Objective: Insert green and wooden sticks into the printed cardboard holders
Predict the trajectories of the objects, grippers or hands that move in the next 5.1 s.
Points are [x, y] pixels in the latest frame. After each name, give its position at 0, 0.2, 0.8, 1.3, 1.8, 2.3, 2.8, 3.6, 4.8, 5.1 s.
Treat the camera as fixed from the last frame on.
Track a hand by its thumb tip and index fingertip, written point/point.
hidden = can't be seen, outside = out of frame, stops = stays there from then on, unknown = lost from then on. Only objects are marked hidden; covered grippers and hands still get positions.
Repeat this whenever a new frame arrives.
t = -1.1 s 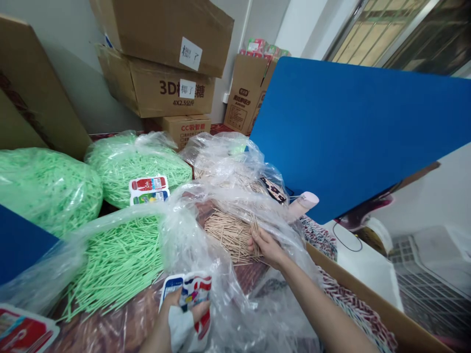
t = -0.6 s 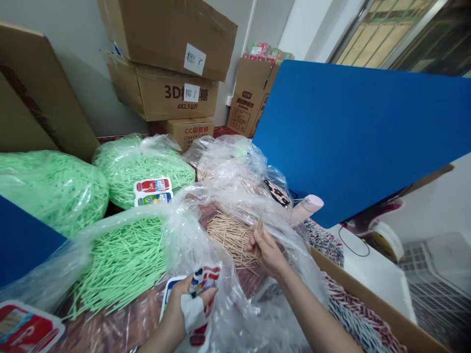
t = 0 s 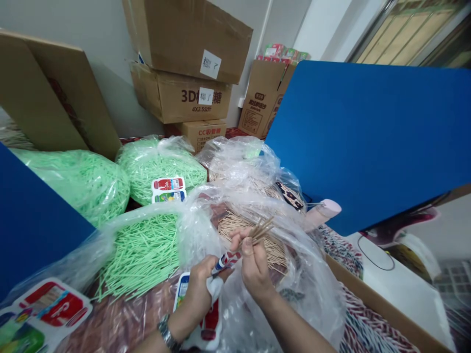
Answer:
printed soda-design pouch: [225, 263] [227, 259] [228, 252] [199, 271] [140, 334] [149, 341] [153, 331] [133, 279] [138, 268] [130, 262]
bunch of green sticks: hidden hidden hidden hidden hidden hidden [154, 259] [151, 215] [142, 239] [129, 247]
left hand: [228, 268]/[219, 280] [226, 263]/[220, 276] [233, 258]/[226, 262] [200, 276]/[195, 273] [151, 338]/outside outside outside [130, 300]/[117, 318] [133, 289]/[130, 298] [122, 287]/[127, 290]
right hand: [247, 239]/[236, 242] [243, 242]/[232, 241] [245, 246]/[237, 225] [208, 261]/[205, 266] [146, 313]/[143, 323] [154, 282]/[153, 283] [156, 271]/[151, 275] [143, 218]/[142, 221] [133, 251]/[131, 239] [126, 256]/[125, 240]

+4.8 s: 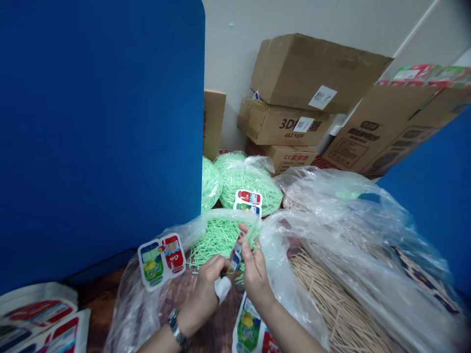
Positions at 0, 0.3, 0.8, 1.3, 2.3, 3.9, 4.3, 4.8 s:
printed soda-design pouch: [235, 257] [232, 249] [226, 258] [229, 259] [229, 263] [162, 261] [174, 259] [174, 259]
printed soda-design pouch: [256, 329] [256, 329] [256, 329] [256, 329] [256, 329] [256, 329] [281, 330] [289, 323]
left hand: [230, 273]/[229, 278] [224, 266]/[228, 271] [227, 264]/[227, 268] unknown
right hand: [246, 243]/[240, 232] [244, 245]/[240, 231] [237, 254]/[232, 232] [240, 248]/[239, 247] [239, 255]/[238, 253] [278, 316]/[287, 316] [294, 308]/[288, 309] [296, 304]/[291, 314]

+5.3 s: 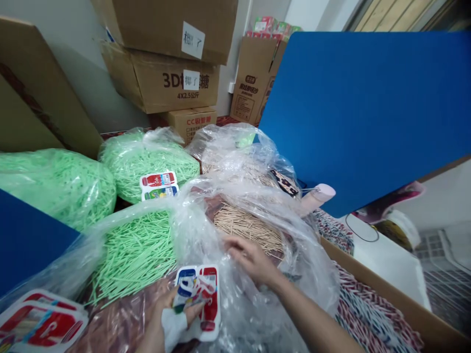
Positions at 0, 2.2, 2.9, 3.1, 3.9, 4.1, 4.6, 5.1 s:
printed soda-design pouch: hidden hidden [197, 272] [195, 271] [184, 271] [176, 270] [133, 320] outside
bunch of wooden sticks: hidden [244, 224] [242, 224] [244, 220] [207, 251] hidden hidden hidden
right hand: [228, 253]/[219, 247] [241, 223]/[237, 226] [241, 223]/[238, 223] [240, 220]/[235, 222] [209, 254]/[202, 226] [200, 256]/[189, 230] [149, 317]/[164, 307] [150, 280]/[152, 276]

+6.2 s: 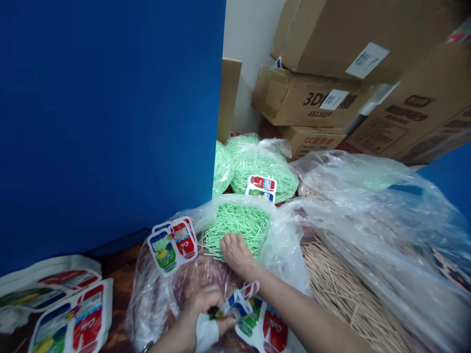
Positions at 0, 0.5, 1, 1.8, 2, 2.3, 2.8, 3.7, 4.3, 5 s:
printed soda-design pouch: [238, 300] [236, 304] [237, 287] [249, 258] [249, 257] [250, 260] [250, 257] [195, 290] [187, 257] [219, 260]
printed soda-design pouch: [263, 327] [263, 327] [263, 327] [263, 327] [263, 327] [263, 327] [263, 327] [263, 327] [270, 312] [273, 302]
bunch of green sticks: hidden [238, 229] [246, 221] [276, 227] [274, 232] [277, 234] hidden hidden hidden hidden
left hand: [231, 317]/[216, 323] [231, 307]/[215, 315] [225, 289]/[214, 295] [234, 264]/[230, 273] [237, 265]/[235, 271] [233, 268]/[236, 271] [239, 264]/[236, 270] [190, 273]/[192, 265] [182, 263]/[175, 246] [289, 320]/[280, 314]
right hand: [227, 247]/[226, 247] [235, 239]/[231, 239] [243, 220]/[239, 221] [272, 229]/[260, 230] [270, 236]/[256, 238] [271, 238]/[256, 236] [266, 238]/[260, 215] [270, 293]/[272, 287] [284, 282]/[289, 291] [294, 295]/[291, 295]

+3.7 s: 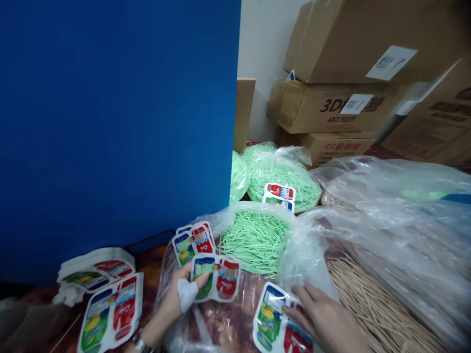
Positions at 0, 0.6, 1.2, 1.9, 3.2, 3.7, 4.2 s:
printed soda-design pouch: [216, 278] [200, 252] [216, 254] stops
printed soda-design pouch: [283, 326] [305, 323] [355, 320] [351, 320] [357, 312] [424, 305] [376, 318]
left hand: [210, 272]/[211, 266] [203, 262]/[196, 246] [311, 333]/[303, 328] [315, 332]/[304, 314] [289, 306]/[260, 253] unknown
right hand: [292, 305]/[294, 299] [308, 296]/[314, 307] [315, 304]/[313, 306] [325, 309]/[319, 297] [342, 305]/[335, 313] [366, 301]/[359, 309] [317, 307]/[317, 317]

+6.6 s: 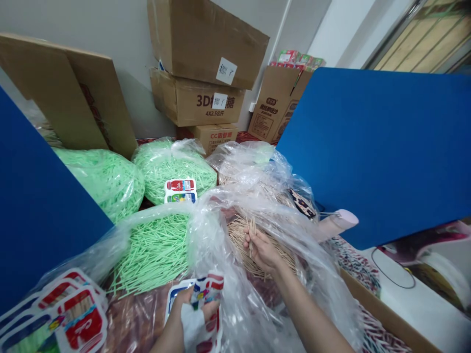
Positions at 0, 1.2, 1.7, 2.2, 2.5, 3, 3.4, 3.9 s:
printed soda-design pouch: hidden [212, 264] [200, 270] [206, 275] [199, 276] [190, 279] [181, 296] [161, 320]
bunch of wooden sticks: [251, 236] [222, 254] [209, 257] [217, 262] [208, 264] hidden hidden hidden
right hand: [251, 230]/[245, 233] [234, 245]/[228, 229] [242, 286]/[237, 278] [240, 253]/[243, 239] [222, 260]/[215, 244] [211, 261]/[208, 249] [201, 277]/[202, 272] [162, 292]/[158, 300]

